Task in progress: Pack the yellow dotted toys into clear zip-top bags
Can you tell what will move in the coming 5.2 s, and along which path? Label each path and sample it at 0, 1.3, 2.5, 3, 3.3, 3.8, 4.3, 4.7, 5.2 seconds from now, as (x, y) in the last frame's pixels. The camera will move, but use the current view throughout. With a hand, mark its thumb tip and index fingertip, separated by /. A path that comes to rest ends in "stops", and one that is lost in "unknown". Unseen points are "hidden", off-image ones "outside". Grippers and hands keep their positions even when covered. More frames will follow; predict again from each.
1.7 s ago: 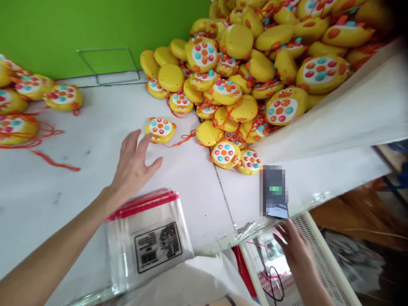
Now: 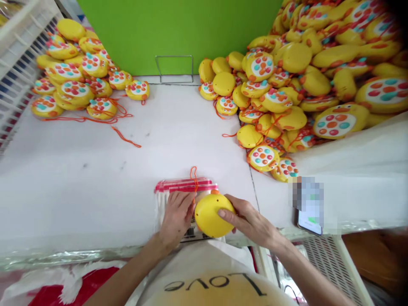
yellow dotted duck toy: (214, 215) (199, 226) hidden hidden (190, 226) (193, 228) (193, 226) (191, 233) (56, 202)
clear zip-top bag: (188, 214) (191, 219) hidden hidden (192, 214) (194, 220) (193, 219) (194, 223) (65, 199)
left hand: (192, 204)/(200, 195) (170, 198)/(169, 195) unknown
right hand: (220, 213)/(220, 214) (198, 214)/(202, 215) unknown

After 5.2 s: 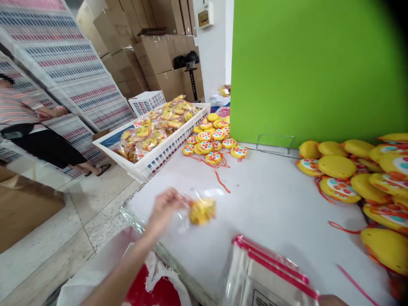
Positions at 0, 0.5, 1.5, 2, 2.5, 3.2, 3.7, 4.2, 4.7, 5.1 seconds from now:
yellow dotted duck toy: outside outside (347, 269) (279, 236) (298, 249) outside (292, 271) (289, 281) outside outside
clear zip-top bag: (271, 282) (271, 282) (271, 282) (271, 282) (271, 282) (280, 295) (292, 305) outside outside outside
left hand: (180, 198)/(174, 198) (222, 230)/(227, 222) (277, 286)/(285, 276) (271, 236)/(269, 228) (274, 288)/(282, 272) (266, 282)/(276, 272) (274, 295)/(283, 303) (264, 262)/(262, 266) (265, 261)/(268, 267) (267, 270)/(271, 276)

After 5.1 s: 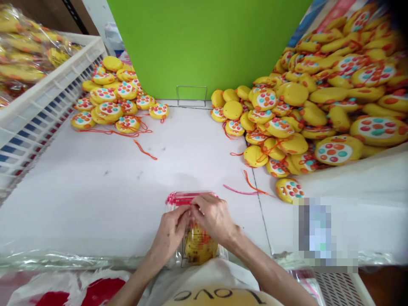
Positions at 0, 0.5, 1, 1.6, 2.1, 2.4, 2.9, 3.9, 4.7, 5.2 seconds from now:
yellow dotted duck toy: (200, 242) (201, 238) (201, 238) (184, 230) hidden hidden hidden hidden hidden hidden
yellow dotted duck toy: (290, 190) (290, 190) (290, 190) (290, 190) (287, 188) (227, 182) (213, 172) (201, 203) (142, 184) (155, 183)
clear zip-top bag: (198, 235) (199, 232) (198, 232) (182, 228) hidden hidden hidden hidden hidden hidden
thin pink peel-off strip: hidden (254, 198) (256, 196) (256, 196) (256, 196) (256, 196) (256, 196) (256, 196) (247, 195) (256, 200)
left hand: (191, 212)/(196, 214) (182, 210)/(184, 213) (180, 211)/(181, 211) (163, 213)/(155, 218) unknown
right hand: (198, 205)/(195, 209) (266, 205)/(266, 207) (217, 208)/(218, 211) (263, 200)/(257, 193) (285, 198)/(284, 178) (230, 191)/(225, 171) (218, 179)/(219, 165) (205, 211)/(204, 199) (258, 202)/(256, 204) (259, 203)/(255, 195)

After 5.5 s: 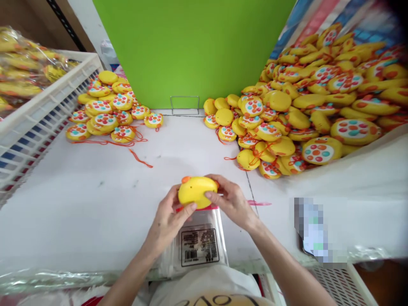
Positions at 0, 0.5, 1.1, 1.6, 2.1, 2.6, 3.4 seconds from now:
yellow dotted duck toy: (198, 192) (213, 184) (210, 209) (201, 217) (201, 249) stops
left hand: (189, 201)/(184, 187) (200, 225)/(203, 221) (199, 225)/(203, 224) (174, 217)/(176, 215) (186, 213)/(188, 215) (190, 219)/(195, 223) (187, 221)/(193, 225)
right hand: (210, 192)/(208, 176) (219, 189)/(220, 180) (221, 214)/(214, 202) (212, 222)/(208, 204) (201, 226)/(205, 231) (193, 215)/(192, 221) (194, 211)/(192, 216)

